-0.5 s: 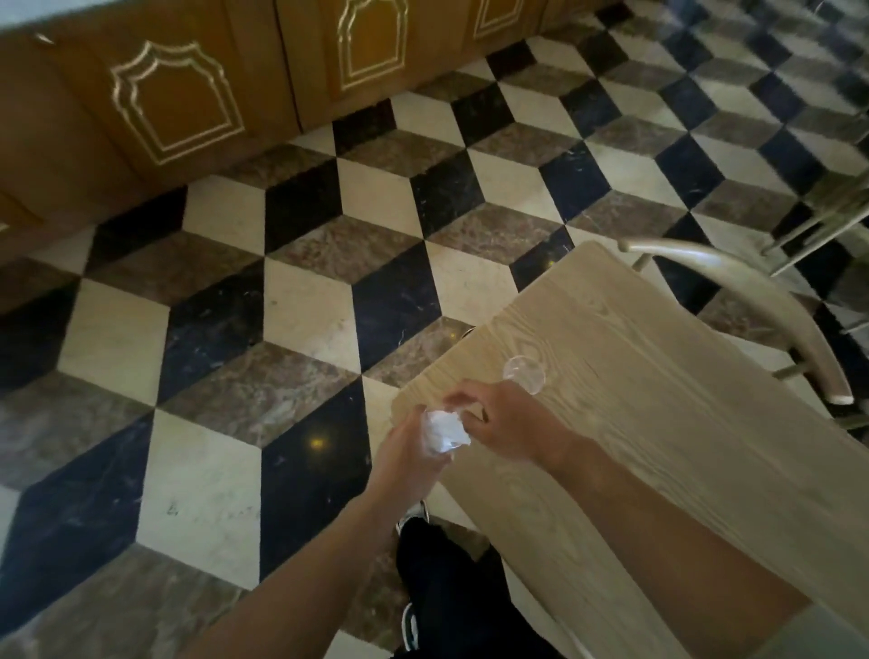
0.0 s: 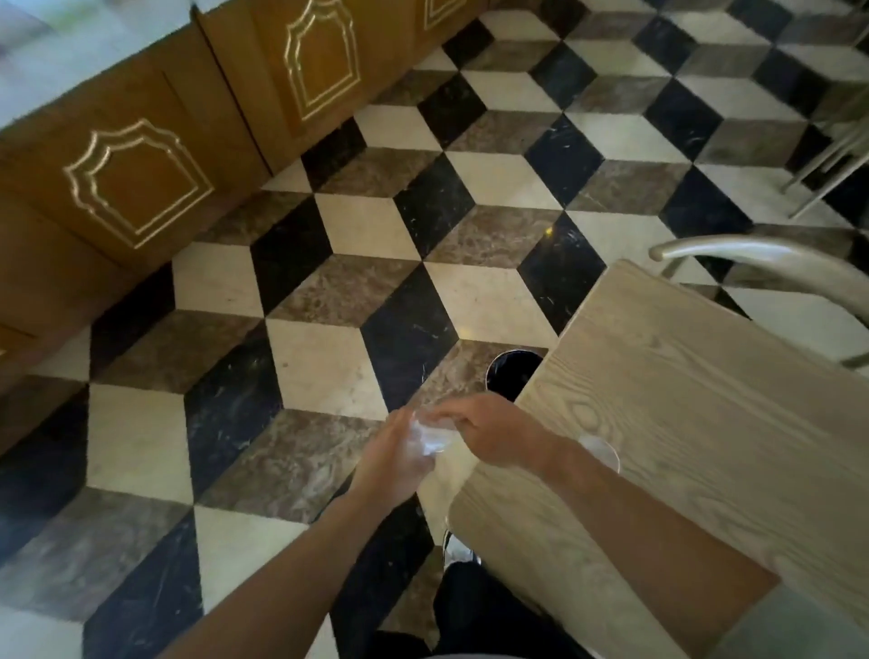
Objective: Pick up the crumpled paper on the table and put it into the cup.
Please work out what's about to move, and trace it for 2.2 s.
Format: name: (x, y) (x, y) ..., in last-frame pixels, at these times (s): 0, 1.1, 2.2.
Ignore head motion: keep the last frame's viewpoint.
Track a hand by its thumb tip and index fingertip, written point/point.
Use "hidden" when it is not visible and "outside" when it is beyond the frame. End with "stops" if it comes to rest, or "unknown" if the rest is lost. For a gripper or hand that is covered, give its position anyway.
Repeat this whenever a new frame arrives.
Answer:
crumpled white paper: (432, 438) (446, 368) hidden
clear plastic cup: (428, 436) (449, 368) (515, 258)
clear plastic cup: (597, 457) (500, 358) (520, 298)
left hand: (436, 456)/(428, 410) (434, 379)/(461, 355) (511, 267)/(526, 268)
right hand: (460, 419)/(427, 413) (480, 350)/(522, 335) (495, 282)/(518, 280)

